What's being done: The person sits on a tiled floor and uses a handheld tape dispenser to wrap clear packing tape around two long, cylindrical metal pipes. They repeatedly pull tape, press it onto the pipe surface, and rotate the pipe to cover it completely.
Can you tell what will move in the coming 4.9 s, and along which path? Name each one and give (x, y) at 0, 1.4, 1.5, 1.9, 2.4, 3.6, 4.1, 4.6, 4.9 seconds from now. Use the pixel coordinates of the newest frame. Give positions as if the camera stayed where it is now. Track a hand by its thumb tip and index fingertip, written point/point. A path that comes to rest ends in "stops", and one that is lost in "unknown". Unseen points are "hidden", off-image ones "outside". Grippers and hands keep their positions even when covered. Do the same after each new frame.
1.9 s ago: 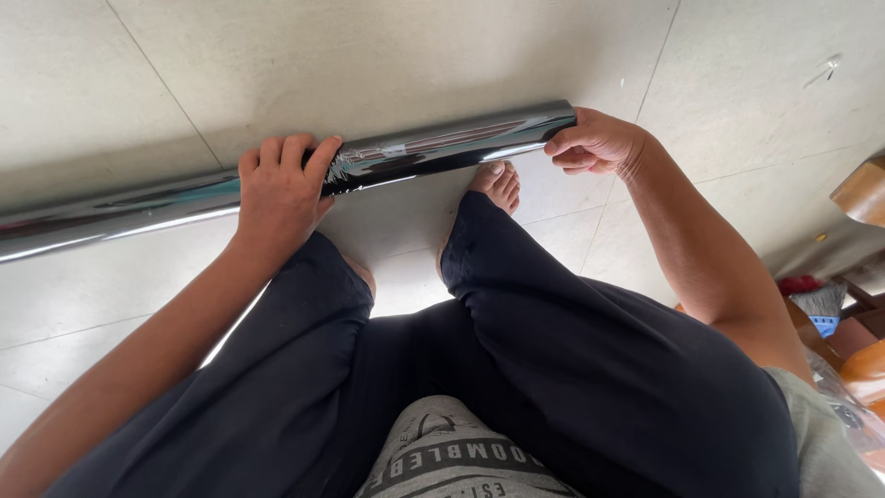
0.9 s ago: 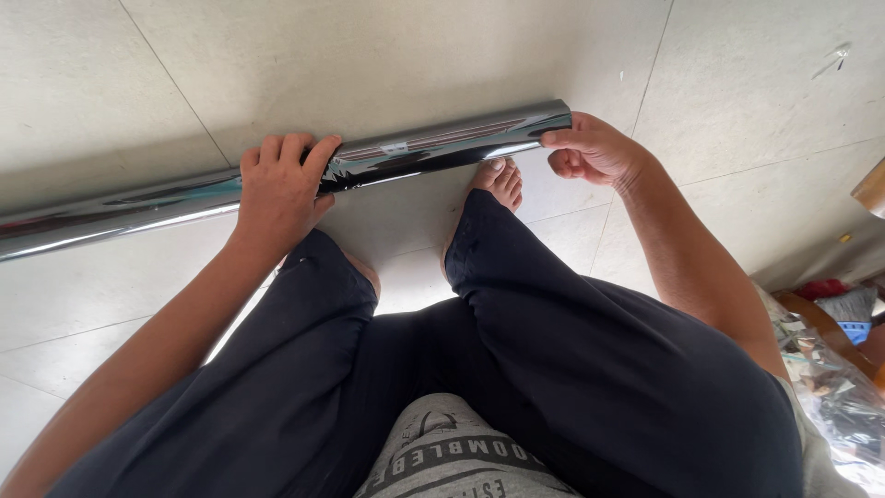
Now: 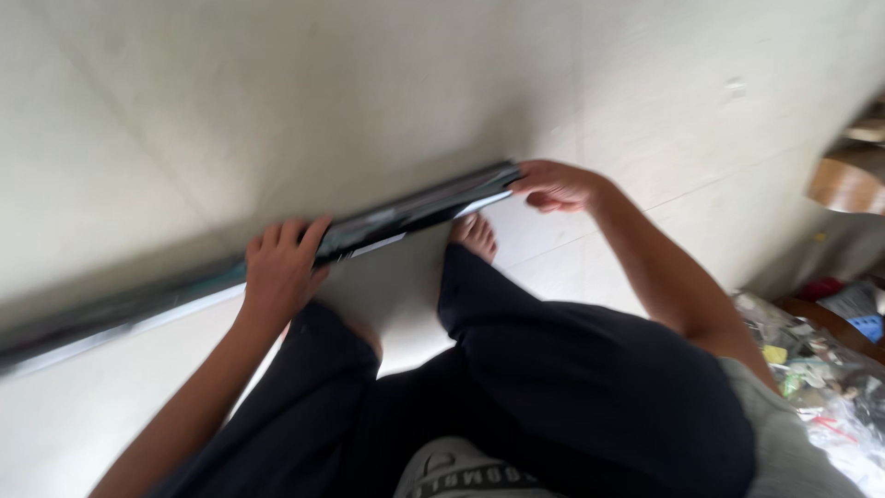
long glossy black roll: (263, 268) (279, 283) (277, 283) (281, 283) (282, 279) (187, 278) (176, 274) outside hidden
left hand: (322, 275)/(325, 222) (336, 285)/(339, 236) (337, 284)/(339, 236) (341, 288)/(343, 238) (342, 279)/(345, 233) (6, 337)/(55, 310) outside/(1, 286) unknown
right hand: (516, 189)/(511, 186) (511, 211)/(520, 208) (512, 214)/(519, 214) (514, 214)/(523, 211) (533, 161)/(531, 187) (456, 198)/(428, 167) (478, 196)/(453, 164) (477, 152)/(471, 127) (443, 160)/(433, 141)

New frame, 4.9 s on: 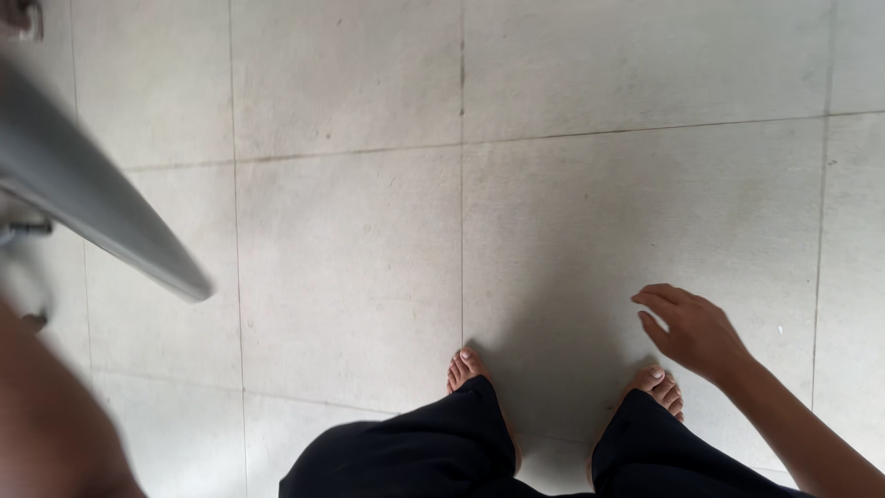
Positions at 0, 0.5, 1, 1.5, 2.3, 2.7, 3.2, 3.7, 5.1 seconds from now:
long glossy black roll: (76, 180) (457, 276) (443, 304) (455, 310) (460, 329) (456, 327) (460, 333) (463, 342) (466, 345)
left hand: (161, 124)/(84, 63) (461, 293)/(467, 258) (415, 319)/(416, 289) (467, 332)/(487, 297) (468, 354)/(487, 318) (468, 354)/(490, 316) (475, 357)/(499, 321) (476, 359)/(499, 327) (474, 358)/(498, 330)
right hand: (642, 317)/(638, 300) (710, 350)/(707, 336) (700, 318)/(704, 305) (669, 335)/(664, 332) (700, 380)/(692, 380) (678, 379)/(668, 376) (703, 389)/(702, 384) (707, 398)/(687, 392) (716, 406)/(698, 394)

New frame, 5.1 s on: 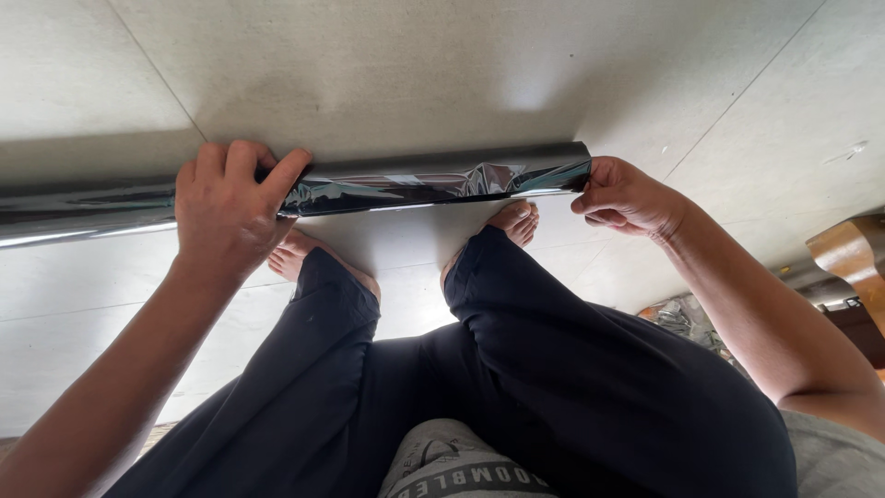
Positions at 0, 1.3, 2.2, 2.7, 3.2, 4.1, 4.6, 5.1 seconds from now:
long glossy black roll: (256, 196) (252, 196) (250, 200) (255, 195) (250, 195) (248, 193) (261, 193) (239, 182)
left hand: (278, 200)/(303, 158) (284, 214)/(299, 167) (283, 200)/(299, 171) (294, 186)/(296, 168) (288, 192)/(300, 166) (289, 181)/(290, 165) (291, 180)/(292, 162) (301, 179)/(299, 142)
right hand: (573, 208)/(559, 192) (552, 206)/(539, 197) (558, 212)/(541, 198) (561, 204)/(553, 195) (559, 203)/(556, 197) (561, 206)/(554, 194) (560, 192)/(564, 185) (561, 174)/(558, 162)

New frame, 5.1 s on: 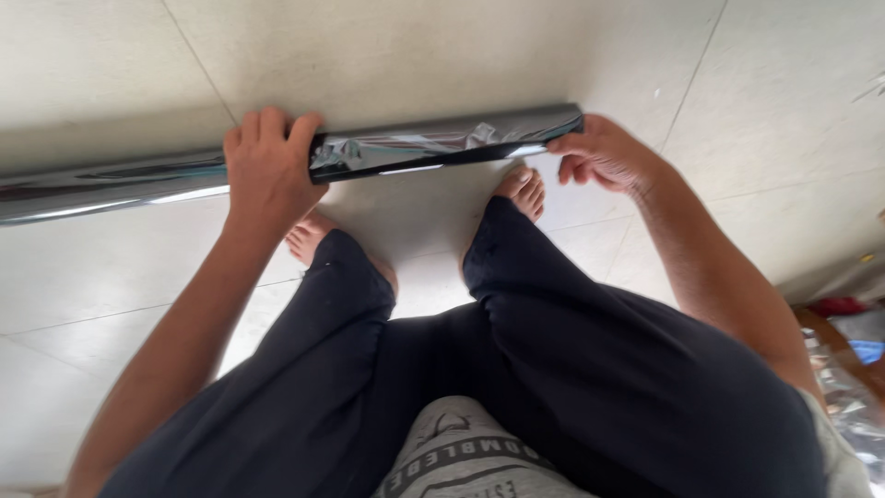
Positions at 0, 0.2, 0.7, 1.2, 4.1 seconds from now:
long glossy black roll: (270, 166) (232, 157) (207, 122) (241, 102) (334, 112)
left hand: (321, 166)/(317, 127) (296, 200)/(291, 115) (259, 154)/(236, 93) (264, 115)/(223, 32) outside
right hand: (557, 147)/(554, 140) (572, 137)/(586, 96) (538, 94)/(514, 53) (582, 84)/outside (697, 157)/(726, 142)

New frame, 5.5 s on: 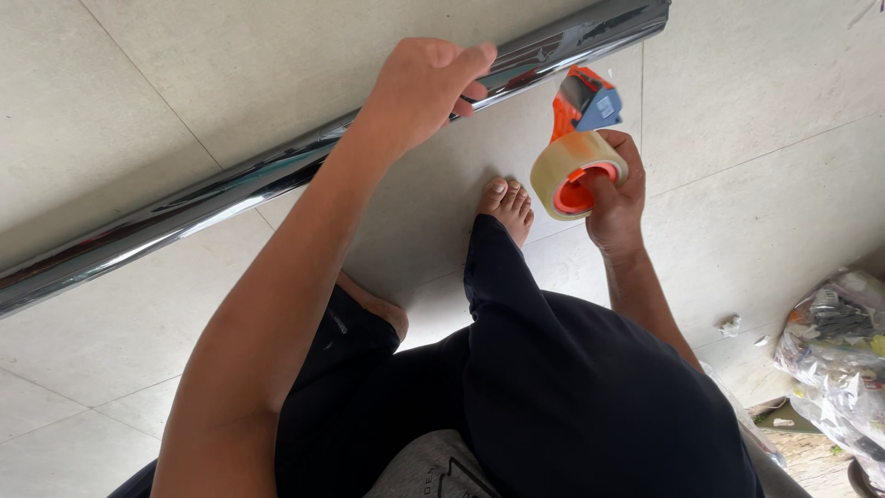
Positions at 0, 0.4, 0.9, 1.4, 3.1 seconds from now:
long glossy black roll: (325, 149) (325, 149) (325, 149) (325, 149) (241, 128)
orange tape dispenser with clear tape: (581, 149) (571, 125) (548, 147) (531, 151) (532, 80)
left hand: (490, 56)/(481, 72) (552, 59)/(535, 85) unknown
right hand: (591, 176)/(591, 140) (584, 161)/(600, 125) (531, 186)/(581, 156) (517, 188)/(561, 159) (519, 98)/(543, 47)

